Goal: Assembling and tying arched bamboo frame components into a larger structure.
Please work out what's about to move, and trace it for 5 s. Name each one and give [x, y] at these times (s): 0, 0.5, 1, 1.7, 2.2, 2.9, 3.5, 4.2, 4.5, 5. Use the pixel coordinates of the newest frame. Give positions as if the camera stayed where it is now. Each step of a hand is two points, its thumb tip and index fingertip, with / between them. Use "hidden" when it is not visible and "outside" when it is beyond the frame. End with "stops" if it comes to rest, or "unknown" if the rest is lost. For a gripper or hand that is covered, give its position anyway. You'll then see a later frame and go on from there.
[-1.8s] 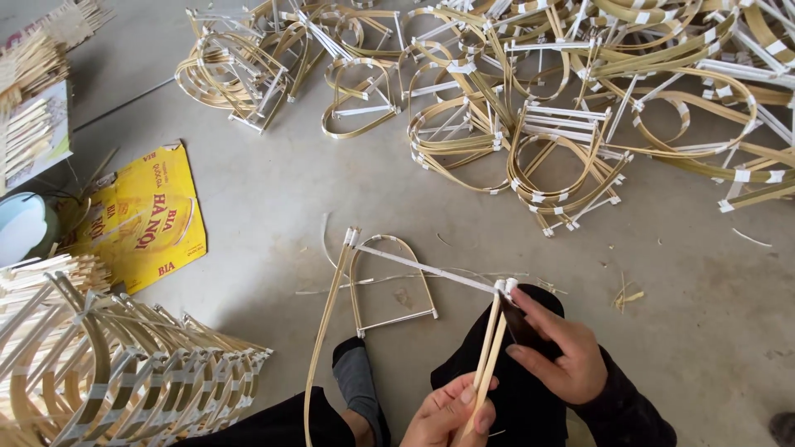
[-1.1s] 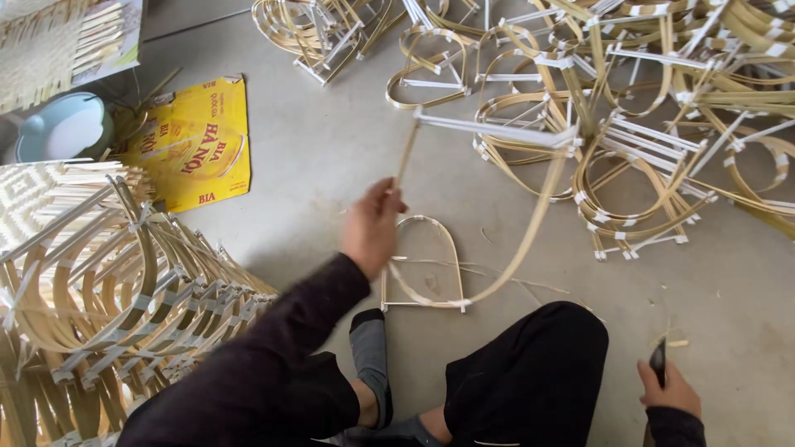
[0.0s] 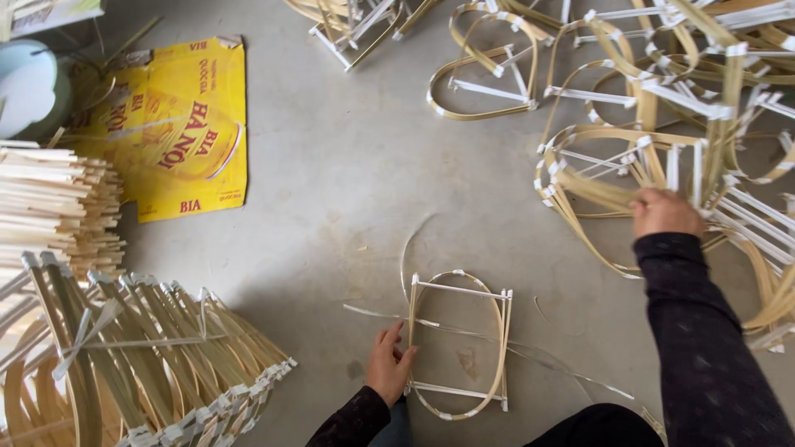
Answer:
stack of arched bamboo frames: hidden hidden hidden [441, 338] [450, 334] [455, 336] [449, 338] [456, 344] stops
arched bamboo frame: [627, 174] [580, 215] [474, 267] [469, 380] [449, 335] [454, 332] hidden hidden hidden hidden
arched bamboo frame: hidden [581, 213] [581, 213] [581, 213] [581, 213] [581, 213] [584, 188] [477, 367] [367, 358] [315, 301]
arched bamboo frame: hidden hidden [615, 164] [615, 164] [615, 164] [615, 164] [608, 159] [519, 339] [568, 309] [512, 250]
left hand: [413, 349]/[402, 322] [438, 306]/[422, 259] [395, 352]/[401, 334] [386, 407]/[400, 402] [391, 297]/[403, 268] [412, 359]/[402, 326] [412, 337]/[390, 298] [458, 319]/[473, 320] [393, 306]/[414, 299] [286, 311]/[312, 299]
right hand: [639, 203]/[642, 197] [626, 292]/[613, 287] [551, 321]/[558, 306] [572, 316]/[532, 318] [498, 354]/[514, 337] [503, 363]/[512, 335] [591, 245]/[600, 243] [527, 314]/[520, 271] [577, 258]/[573, 254] [574, 293]/[573, 274]

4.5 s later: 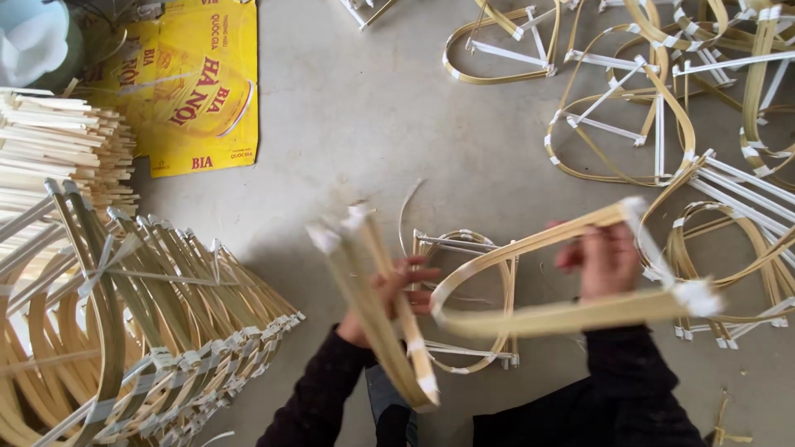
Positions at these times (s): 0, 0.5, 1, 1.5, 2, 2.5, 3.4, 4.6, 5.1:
arched bamboo frame: [379, 304] [329, 251] [341, 288] [460, 303] hidden hidden hidden hidden hidden
arched bamboo frame: [578, 271] [527, 207] [458, 305] hidden hidden hidden hidden hidden hidden
bunch of arched bamboo frames: [727, 230] [727, 230] [727, 230] [727, 230] [725, 242] [565, 235] [328, 214] [356, 295] [204, 384]
left hand: [402, 266]/[423, 261] [299, 264]/[324, 255] [310, 285]/[334, 274] [416, 303]/[407, 278] [413, 295]/[401, 262] [510, 253]/[523, 224] [367, 255]/[370, 249] [398, 333]/[403, 312] [273, 323]/[258, 274]
right hand: [589, 227]/[584, 223] [584, 259]/[584, 240] [519, 358]/[501, 336] [512, 313]/[516, 286] [670, 295]/[679, 279] [564, 332]/[564, 307] [617, 286]/[608, 272] unknown

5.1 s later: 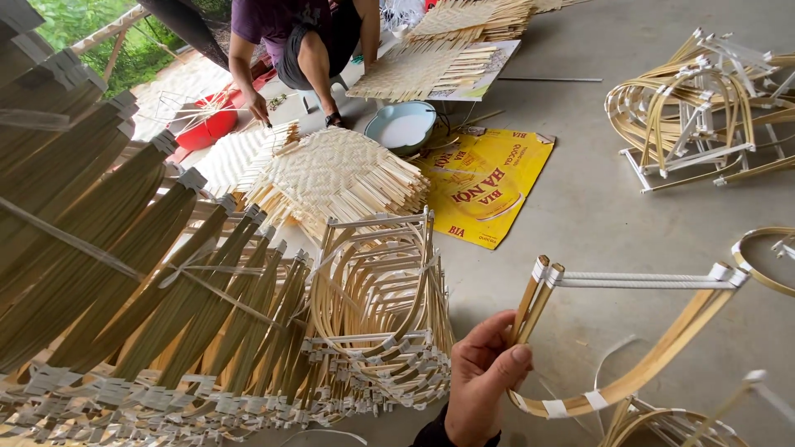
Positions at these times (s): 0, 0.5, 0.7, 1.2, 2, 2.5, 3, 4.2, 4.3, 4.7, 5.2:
stack of arched bamboo frames: [671, 428] [671, 428] [671, 428] [671, 428] outside outside outside outside outside outside outside
bunch of arched bamboo frames: [621, 329] [622, 341] [628, 330] [696, 390] outside hidden hidden hidden hidden hidden hidden
thin white tying strip: outside outside outside outside outside outside outside outside outside outside [523, 387]
left hand: [523, 350]/[519, 314] [511, 349]/[513, 318] [502, 344]/[510, 316] [547, 371]/[561, 353] [566, 425]/[589, 424] [564, 404]/[576, 386] [573, 397]/[582, 390] [543, 402]/[553, 410] [548, 407]/[567, 427] [530, 413]/[537, 423] [500, 394]/[500, 398]

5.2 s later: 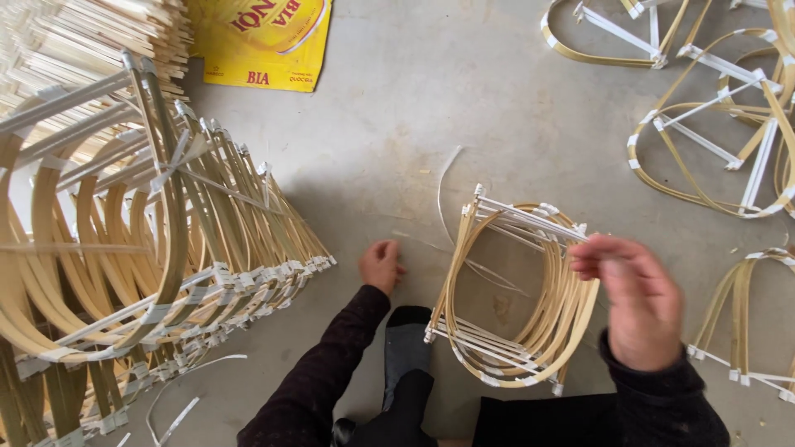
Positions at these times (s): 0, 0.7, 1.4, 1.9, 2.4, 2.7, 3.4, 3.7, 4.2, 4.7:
stack of arched bamboo frames: [513, 292] [513, 292] [513, 292] [513, 292] [513, 292] [513, 292] [513, 292] [513, 292] [513, 292] [542, 284]
thin white tying strip: [416, 241] [418, 255] [437, 237] [462, 261] [532, 276] [501, 279] [524, 267] [519, 275] [507, 257] [502, 253]
left hand: [398, 242]/[400, 244] [379, 257]/[393, 257] [418, 233]/[431, 233] [420, 250]/[433, 247] [438, 256]/[446, 251] [460, 260]/[470, 258] [493, 265]/[491, 264] [489, 269]/[494, 263] [476, 284]/[493, 270] [441, 233]/[454, 246]
right hand: [612, 262]/[596, 242] [493, 291]/[481, 279] [491, 293]/[491, 287] [512, 281]/[504, 274] [602, 283]/[589, 268] [499, 296]/[493, 281] [512, 261]/[509, 242] [494, 281]/[485, 259] [494, 272]/[482, 275] [517, 247]/[507, 252]

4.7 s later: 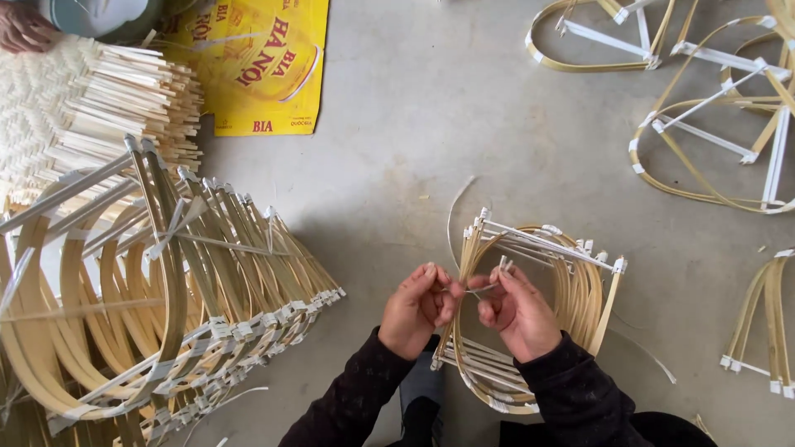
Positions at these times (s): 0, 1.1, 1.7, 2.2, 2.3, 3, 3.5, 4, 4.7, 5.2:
stack of arched bamboo frames: [528, 313] [527, 315] [525, 318] [528, 312] [531, 313] [528, 310] [541, 325] stops
thin white tying strip: [478, 288] [481, 286] [463, 292] [462, 291] [460, 287] [466, 284] [507, 306] stops
thin white tying strip: [646, 354] [646, 354] [646, 354] [646, 354] [646, 354] [646, 354] [609, 331] [587, 325] [573, 320] [635, 343]
left hand: [429, 269]/[441, 281] [468, 288]/[478, 296] [461, 292]/[463, 289] [453, 292]/[458, 285] [452, 291]/[457, 283] [453, 295]/[443, 291] [545, 342]/[549, 320] [505, 298]/[505, 293] [522, 308]/[508, 306] [642, 401]/[657, 360]
right hand: [507, 275]/[498, 280] [476, 299]/[474, 284] [476, 294]/[474, 284] [469, 300]/[467, 290] [472, 297]/[464, 290] [489, 271]/[497, 266] [661, 317]/[662, 302] [661, 362]/[666, 362] [685, 363]/[682, 354] [668, 393]/[671, 379]

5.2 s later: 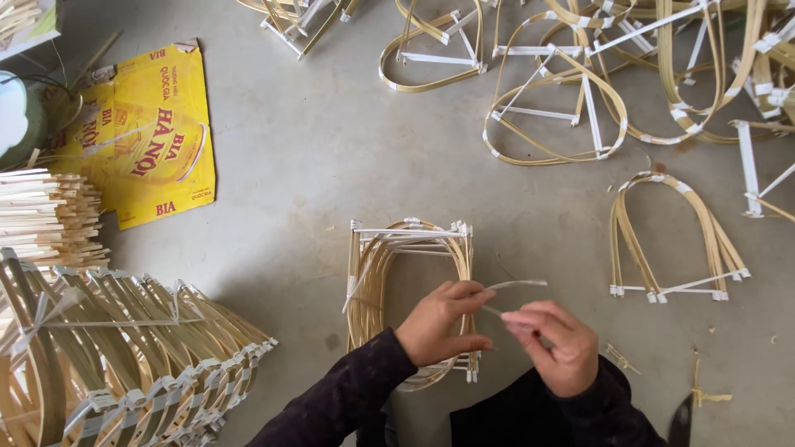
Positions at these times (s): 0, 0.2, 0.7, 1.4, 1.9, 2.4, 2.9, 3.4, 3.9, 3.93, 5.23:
stack of arched bamboo frames: [410, 302] [410, 297] [393, 297] [414, 300] [414, 300] [414, 300] [414, 300] [416, 286] [417, 282] stops
thin white tying strip: [503, 296] [479, 300] [444, 295] [471, 297] [465, 305] [505, 297] [518, 273] [517, 269] [495, 263] [490, 267] [497, 281]
left hand: [486, 335]/[490, 298] [491, 331]/[496, 319] [463, 316]/[466, 323] [454, 311]/[466, 315] [435, 277]/[432, 319] [483, 275]/[483, 304] [522, 284]/[510, 299] [491, 299]/[487, 292] [488, 298]/[487, 295] [486, 297]/[486, 294] [485, 309]/[481, 307]
right hand: [512, 324]/[507, 310] [490, 303]/[487, 282] [490, 328]/[481, 294] [504, 281]/[494, 289] [507, 252]/[505, 262] [539, 288]/[526, 282] [495, 295]/[493, 285] [507, 285]/[506, 281] [501, 283]/[497, 279] [500, 283]/[494, 281] [503, 287]/[501, 275]

